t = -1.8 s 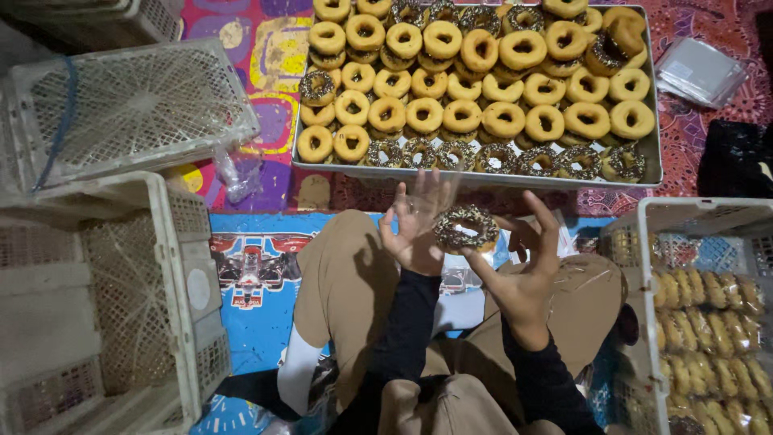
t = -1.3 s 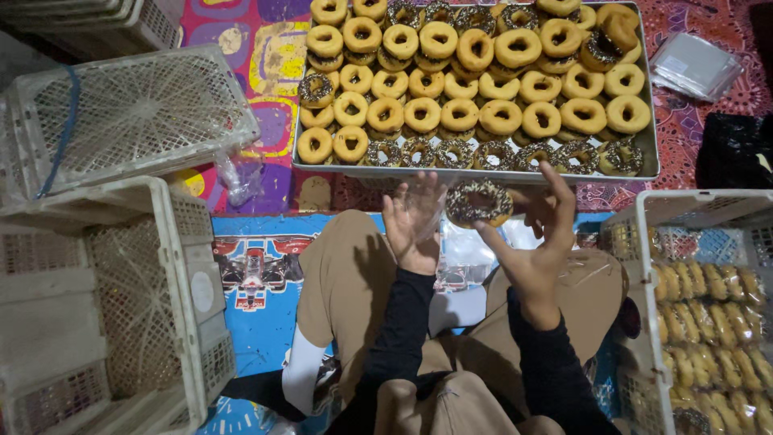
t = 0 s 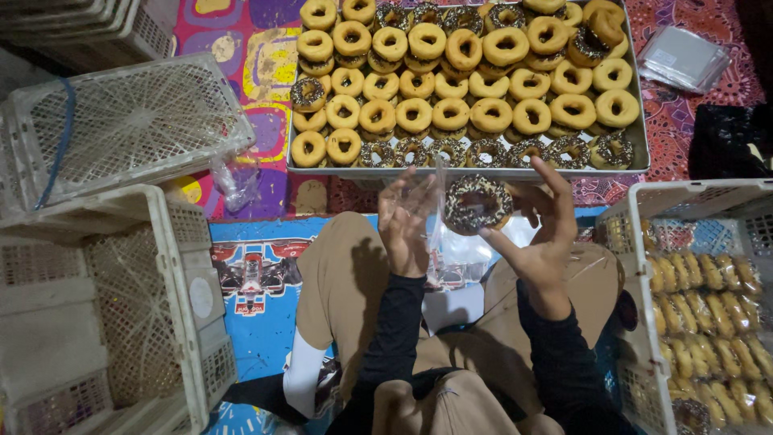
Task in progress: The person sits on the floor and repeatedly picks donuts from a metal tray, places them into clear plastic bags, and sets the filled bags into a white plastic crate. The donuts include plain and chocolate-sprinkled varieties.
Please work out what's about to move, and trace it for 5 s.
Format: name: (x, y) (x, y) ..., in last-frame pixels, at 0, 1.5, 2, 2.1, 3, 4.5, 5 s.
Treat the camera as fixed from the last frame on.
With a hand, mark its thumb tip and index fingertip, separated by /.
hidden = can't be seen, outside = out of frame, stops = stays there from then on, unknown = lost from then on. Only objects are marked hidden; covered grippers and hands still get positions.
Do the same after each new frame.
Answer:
chocolate sprinkled donut: (477, 204) (462, 277) (454, 257) (450, 257) (407, 250) (412, 231) (411, 229)
clear plastic bag: (417, 217) (460, 262) (465, 258) (461, 257) (407, 248) (412, 231) (411, 231)
left hand: (401, 211)/(401, 186) (468, 230)/(475, 229) (446, 266)/(445, 253) (440, 269)/(442, 254) (404, 245)/(392, 242) (444, 223)/(438, 210) (438, 240)/(434, 229)
right hand: (482, 231)/(539, 163) (479, 269)/(473, 224) (537, 214)/(549, 181) (541, 202)/(561, 175) (488, 240)/(490, 204) (471, 233)/(472, 228) (470, 232)/(468, 222)

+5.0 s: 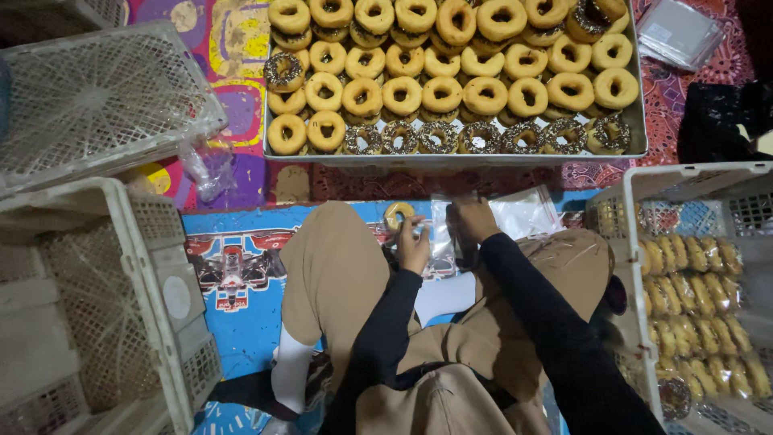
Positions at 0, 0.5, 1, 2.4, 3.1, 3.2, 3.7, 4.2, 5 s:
chocolate sprinkled donut: (284, 71) (284, 71) (284, 71) (411, 202) (473, 265) (474, 285) (435, 281) (411, 274) (364, 258)
clear plastic bag: (447, 230) (453, 226) (360, 205) (409, 211) (471, 266) (474, 280) (439, 277) (415, 274) (363, 251)
left hand: (427, 229)/(423, 218) (458, 223)/(445, 217) (324, 200)/(333, 177) (394, 208)/(384, 169) (465, 253)/(459, 250) (466, 259)/(468, 250) (432, 263)/(432, 255) (415, 259)/(413, 257) (334, 209)/(340, 212)
right hand: (458, 219)/(456, 209) (471, 239)/(462, 233) (362, 243)/(347, 201) (428, 224)/(456, 175) (480, 262)/(479, 247) (478, 269)/(476, 259) (460, 263)/(461, 259) (482, 238)/(475, 219) (414, 238)/(410, 242)

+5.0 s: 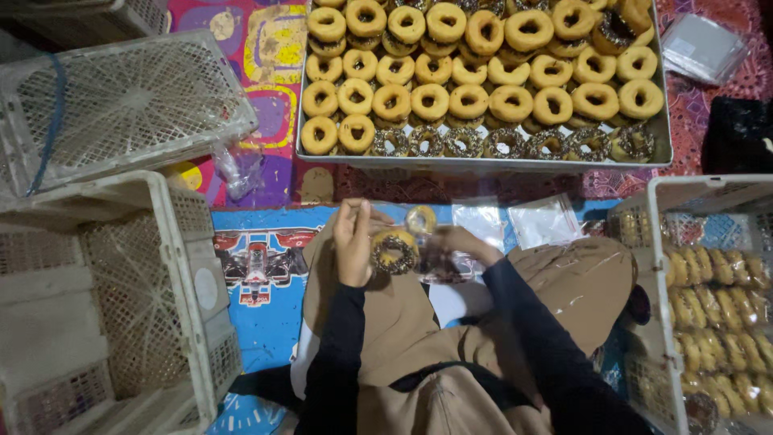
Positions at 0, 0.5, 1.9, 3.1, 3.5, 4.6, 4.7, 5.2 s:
chocolate sprinkled donut: (394, 253) (403, 259) (427, 217) (419, 220) stops
golden donut with sprinkled side: (356, 133) (356, 133) (356, 133) (350, 132) (380, 176) (466, 273) (470, 277) (490, 262)
clear plastic bag: (394, 245) (403, 247) (426, 217) (419, 220) stops
clear plastic bag: hidden hidden (467, 227) (297, 228) (338, 208) (461, 258) (470, 265) (481, 263)
left hand: (366, 206)/(371, 210) (376, 211)/(379, 216) (435, 236)/(431, 208) (261, 219)/(274, 208) (298, 205)/(316, 182) (440, 216)/(446, 192) (467, 232)/(459, 218) (480, 260)/(484, 248)
right hand: (437, 240)/(433, 244) (429, 243)/(429, 230) (481, 223)/(482, 219) (349, 139)/(331, 121) (381, 198)/(394, 134) (461, 260)/(450, 205) (484, 251)/(483, 196) (486, 275)/(492, 263)

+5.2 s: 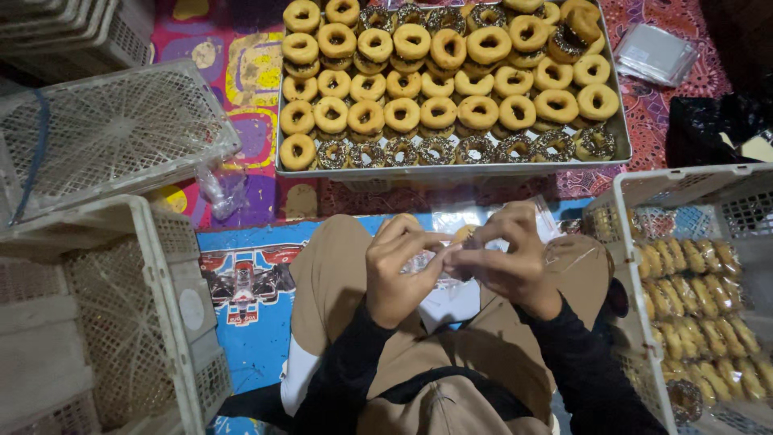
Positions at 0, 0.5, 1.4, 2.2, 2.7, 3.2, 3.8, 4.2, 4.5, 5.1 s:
chocolate sprinkled donut: hidden hidden hidden (390, 255) (497, 270) (578, 244) (658, 218) stops
chocolate sprinkled donut: (403, 228) (403, 228) (403, 228) (392, 240) (507, 250) (594, 232) (674, 215) stops
golden donut with sprinkled side: (459, 256) (397, 259) (376, 266) (392, 231) (501, 239) (594, 226) (690, 213) stops
clear plastic bag: hidden hidden hidden (391, 251) (516, 259) hidden hidden hidden hidden hidden
clear plastic bag: (403, 228) (403, 228) (403, 228) (393, 239) (516, 245) hidden hidden hidden hidden hidden
clear plastic bag: (449, 257) (399, 248) (374, 262) (393, 227) (518, 230) hidden hidden hidden hidden hidden
clear plastic bag: hidden hidden hidden hidden hidden hidden (472, 220) (465, 228) (468, 231) (271, 242)
left hand: (446, 253)/(448, 241) (381, 214)/(382, 217) (356, 260)/(351, 264) (396, 257)/(365, 220) (497, 300)/(479, 221) (485, 240)/(477, 206) (427, 238)/(423, 223) (391, 273)/(385, 260) (480, 237)/(470, 216) (246, 235)/(258, 230)
right hand: (457, 270)/(460, 257) (449, 254)/(445, 209) (398, 258)/(398, 266) (394, 264)/(417, 233) (510, 267)/(533, 223) (660, 201)/(706, 193) (506, 230)/(508, 219) (469, 231)/(471, 226) (487, 253)/(475, 239) (304, 168)/(293, 162)

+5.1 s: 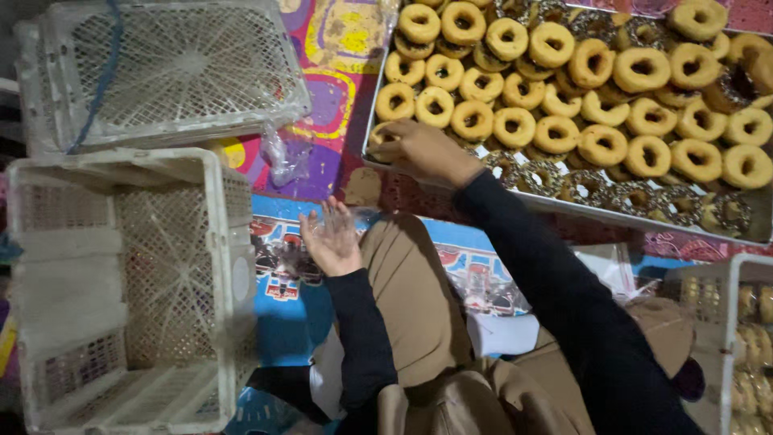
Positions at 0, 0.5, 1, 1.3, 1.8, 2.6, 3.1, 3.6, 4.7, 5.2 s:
golden donut with sprinkled side: (385, 141) (459, 203) (493, 243) (533, 317) (573, 342) (467, 287) (439, 270) (479, 247) stops
golden donut with sprinkled side: (472, 121) (472, 121) (472, 121) (472, 121) (472, 121) (472, 121) (472, 121) (472, 121) (475, 110) (505, 269)
clear plastic bag: (331, 232) (388, 219) (507, 256) (548, 317) (600, 356) (477, 280) (440, 269) (481, 247) stops
clear plastic bag: hidden hidden hidden hidden hidden hidden hidden (543, 259) (373, 227) (485, 246)
left hand: (308, 220)/(319, 215) (348, 209)/(366, 195) (493, 251)/(483, 197) (551, 274)/(551, 269) (596, 369)/(610, 359) (469, 242)/(465, 246) (434, 265)/(422, 265) (499, 246)/(492, 228) (344, 216)/(357, 201) (439, 221)/(459, 202)
right hand: (394, 171)/(383, 160) (451, 223)/(490, 169) (547, 275)/(603, 244) (571, 321)/(580, 269) (618, 362)/(622, 345) (514, 275)/(516, 261) (499, 264)/(505, 256) (532, 249)/(529, 245) (469, 118)/(465, 95) (497, 296)/(564, 257)

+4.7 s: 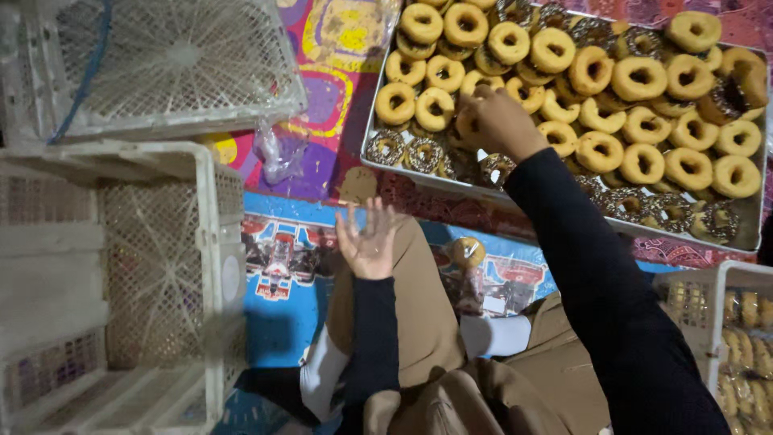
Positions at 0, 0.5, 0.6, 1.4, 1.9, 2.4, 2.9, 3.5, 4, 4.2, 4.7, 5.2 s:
golden donut with sprinkled side: (472, 120) (502, 282) (502, 271) (594, 355) (557, 356) (463, 289) (458, 279) (486, 259) (475, 255) (475, 255) (475, 255) hidden
golden donut with sprinkled side: (524, 143) (524, 143) (524, 143) (524, 143) (524, 143) (524, 143) (524, 143) (524, 143) (524, 143) (524, 143) (525, 132) (534, 295)
clear plastic bag: (368, 233) (468, 246) (493, 264) (581, 333) (556, 344) (462, 272) (451, 277) (485, 259) (475, 255) (475, 255) (475, 255) hidden
clear plastic bag: hidden hidden hidden hidden hidden hidden hidden (529, 264) (608, 312) (510, 267) (391, 232) (495, 252)
left hand: (338, 221)/(351, 206) (435, 230)/(455, 211) (458, 240)/(479, 216) (573, 335)/(564, 321) (565, 366)/(573, 360) (448, 254)/(444, 255) (444, 273)/(432, 271) (509, 258)/(501, 240) (601, 338)/(614, 323) (478, 241)/(482, 220) (363, 218)/(375, 210) (453, 232)/(476, 219)
right hand: (467, 128)/(464, 105) (492, 308)/(561, 271) (501, 297)/(570, 260) (626, 360)/(642, 320) (598, 329)/(607, 316) (495, 274)/(497, 277) (503, 266)/(509, 259) (537, 265)/(533, 259) (582, 310)/(605, 279) (504, 302)/(498, 273) (516, 141)/(521, 110) (516, 315)/(606, 276)

